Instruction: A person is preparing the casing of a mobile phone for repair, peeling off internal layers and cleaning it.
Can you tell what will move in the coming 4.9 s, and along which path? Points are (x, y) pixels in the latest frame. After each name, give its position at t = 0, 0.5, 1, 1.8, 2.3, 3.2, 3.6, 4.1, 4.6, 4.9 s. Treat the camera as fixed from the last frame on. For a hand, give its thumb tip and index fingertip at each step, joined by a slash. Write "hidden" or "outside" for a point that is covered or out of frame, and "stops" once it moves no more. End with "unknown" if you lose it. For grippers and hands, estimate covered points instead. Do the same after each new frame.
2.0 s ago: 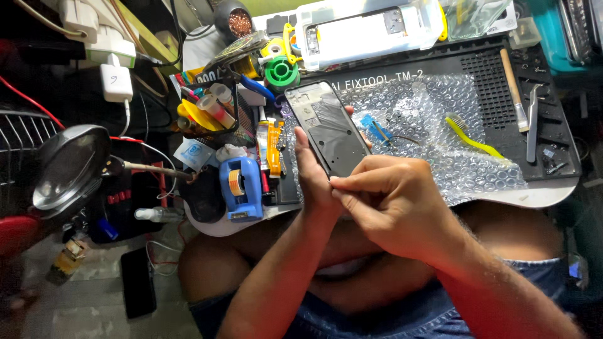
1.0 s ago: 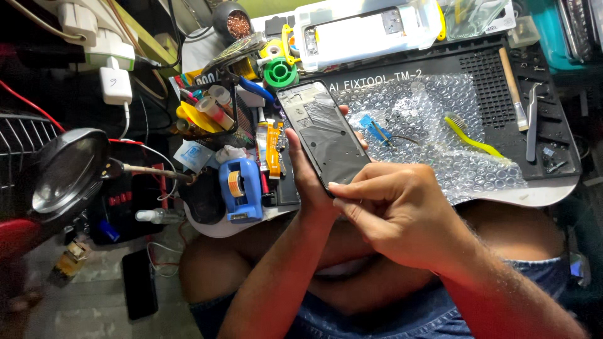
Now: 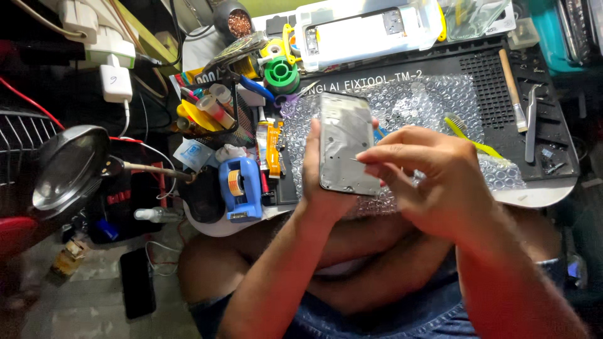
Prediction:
gray phone frame: (347, 143) (367, 165) (373, 178) (371, 176) (372, 177) (371, 175) (371, 175) (368, 170) stops
left hand: (307, 122)/(357, 111) (346, 129)/(391, 149) (361, 135)/(395, 164) (362, 133)/(394, 159) (364, 133)/(389, 157) (362, 129)/(391, 151) (358, 129)/(396, 150) (355, 122)/(373, 137) (354, 129)/(371, 111) (353, 128)/(373, 120)
right hand: (366, 165)/(357, 155) (391, 132)/(393, 129) (362, 156)/(363, 158) (361, 156)/(359, 160) (361, 161)/(359, 163) (358, 156)/(355, 157) (359, 154)/(356, 161) (355, 160)/(353, 161) (357, 164)/(352, 168) (357, 160)/(349, 161)

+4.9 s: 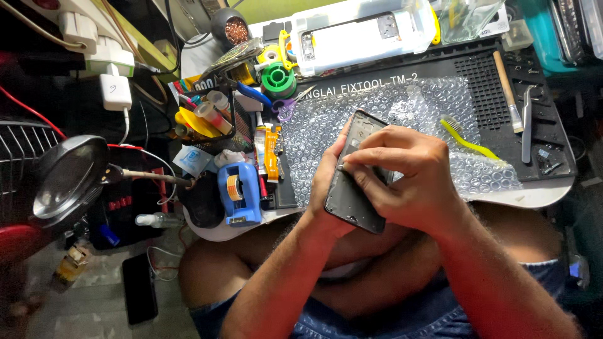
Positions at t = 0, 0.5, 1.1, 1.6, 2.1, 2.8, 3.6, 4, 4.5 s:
gray phone frame: (361, 172) (362, 173) (361, 173) (364, 172) (352, 159) (339, 152) (361, 170) (367, 177) (366, 178)
yellow toothbrush: (468, 144) (468, 144) (468, 144) (468, 144) (468, 144) (471, 105) (376, 167) (400, 139) (435, 113)
flat metal scraper: hidden hidden hidden hidden (390, 121) (433, 119) (496, 117) stops
left hand: (347, 131)/(368, 123) (349, 130)/(379, 131) (347, 132)/(374, 126) (349, 133)/(382, 138) (327, 127)/(378, 136) (319, 116)/(321, 90) (361, 136)/(361, 107) (357, 132)/(371, 108) (354, 136)/(374, 112)
right hand: (350, 164)/(343, 165) (351, 161)/(346, 162) (349, 164)/(344, 165) (353, 154)/(354, 156) (389, 130)/(385, 128) (455, 120)/(458, 105) (357, 166)/(357, 160) (365, 136)/(369, 135) (403, 111)/(394, 106)

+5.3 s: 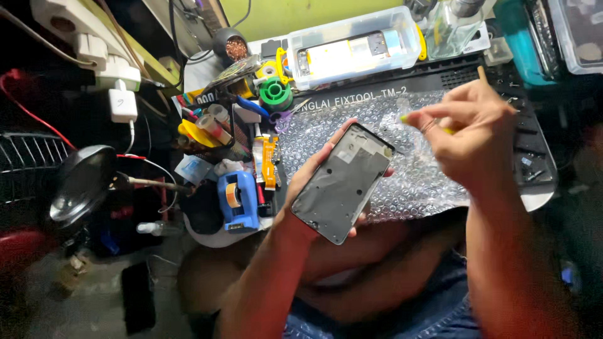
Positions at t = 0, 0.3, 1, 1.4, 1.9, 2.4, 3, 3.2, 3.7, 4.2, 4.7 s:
gray phone frame: (342, 183) (338, 181) (330, 183) (331, 173) (332, 175) (336, 168) (327, 166) (333, 155) (379, 151) (384, 132) (377, 113)
yellow toothbrush: (439, 127) (414, 152) (406, 154) (378, 180) (427, 130) (380, 179) (429, 123) (468, 107) hidden hidden hidden
left hand: (332, 147)/(359, 123) (328, 146)/(354, 120) (325, 144)/(357, 121) (319, 139)/(334, 114) (311, 138)/(332, 111) (323, 146)/(329, 107) (302, 135)/(313, 105) (308, 134)/(301, 98) (387, 184)/(357, 90) (314, 144)/(297, 151) (351, 149)/(311, 86)
right hand: (407, 110)/(422, 107) (401, 129)/(405, 127) (391, 134)/(396, 131) (356, 189)/(356, 177) (385, 130)/(391, 128) (354, 181)/(356, 171) (397, 117)/(404, 112) (451, 107)/(456, 85) (407, 112)/(390, 107) (419, 106)/(417, 113) (423, 100)/(416, 103)

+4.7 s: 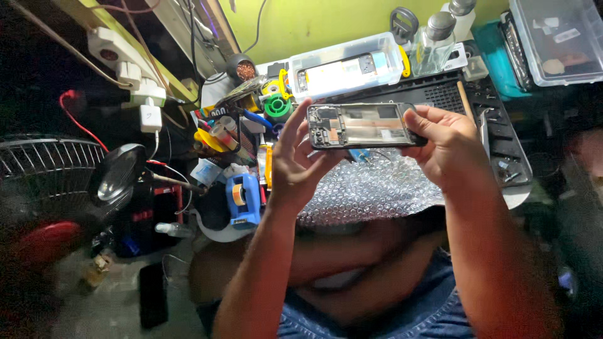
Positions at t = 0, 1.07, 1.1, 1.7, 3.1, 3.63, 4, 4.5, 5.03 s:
gray phone frame: (366, 125) (345, 158) (346, 159) (360, 180) (330, 165) (327, 163) (334, 171) (331, 199) (338, 205)
curved metal tweezers: (484, 130) (484, 130) (484, 130) (484, 130) (484, 130) (484, 130) (474, 138) (389, 120) (311, 166)
left hand: (341, 156)/(308, 103) (332, 140)/(319, 135) (336, 143)/(321, 136) (351, 187)/(334, 143) (308, 174)/(322, 140) (290, 147)/(328, 135) (309, 148)/(347, 143) (323, 159)/(341, 141) (330, 171)/(335, 152)
right hand: (407, 114)/(402, 117) (355, 153)/(353, 145) (357, 154)/(355, 145) (368, 140)/(366, 140) (462, 91)/(458, 83) (475, 136)/(493, 124) (478, 138)/(491, 125) (428, 129)/(413, 116) (328, 185)/(328, 183)

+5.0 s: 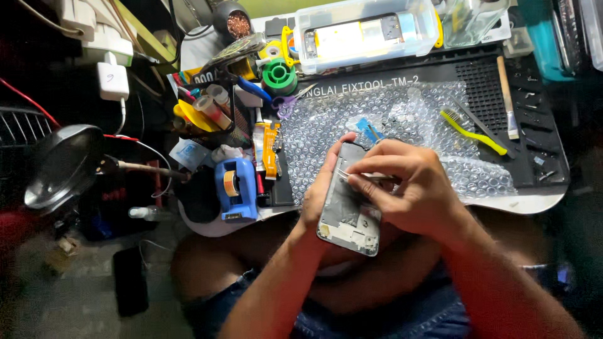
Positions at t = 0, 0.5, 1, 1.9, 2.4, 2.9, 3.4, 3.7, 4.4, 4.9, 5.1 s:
gray phone frame: (352, 199) (354, 192) (319, 158) (358, 127) (352, 131) stops
curved metal tweezers: (367, 177) (384, 172) (525, 80) (393, 67) (385, 78) (380, 75) (388, 77) (386, 77) (389, 77) (381, 77) (382, 78)
left hand: (346, 159)/(351, 135) (339, 153)/(359, 133) (308, 106)/(333, 87) (340, 87)/(363, 68) (335, 88)/(354, 74) (342, 87)/(366, 73) (343, 88)/(368, 72) (346, 88)/(369, 75) stops
right hand: (350, 180)/(350, 177) (353, 167)/(349, 165) (428, 78)/(424, 84) (358, 99)/(357, 97) (350, 105)/(349, 101) (351, 104)/(349, 102) (353, 104)/(350, 101) (352, 105)/(349, 103) stops

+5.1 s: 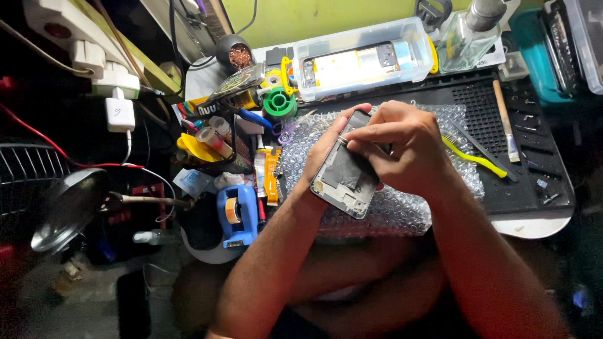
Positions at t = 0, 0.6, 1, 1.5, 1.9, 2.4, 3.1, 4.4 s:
gray phone frame: (350, 165) (354, 158) (348, 166) (352, 166) (349, 158) (351, 157) (358, 174) (358, 176)
flat metal scraper: (485, 153) (485, 153) (485, 153) (485, 153) (485, 153) (461, 141) (428, 124) (398, 127)
curved metal tweezers: (372, 144) (366, 151) (371, 146) (406, 131) (474, 117) (467, 138) hidden (489, 138)
left hand: (346, 122)/(370, 107) (332, 121)/(347, 105) (342, 123)/(365, 106) (340, 121)/(368, 106) (345, 114)/(356, 99) (347, 116)/(357, 102) (368, 123)/(395, 121) (362, 126)/(378, 127)
right hand: (351, 143)/(349, 142) (347, 144)/(341, 146) (353, 145)/(349, 141) (380, 135)/(378, 128) (467, 113)/(476, 107) (456, 138)/(466, 127) (416, 121)/(415, 120) (379, 124)/(378, 119)

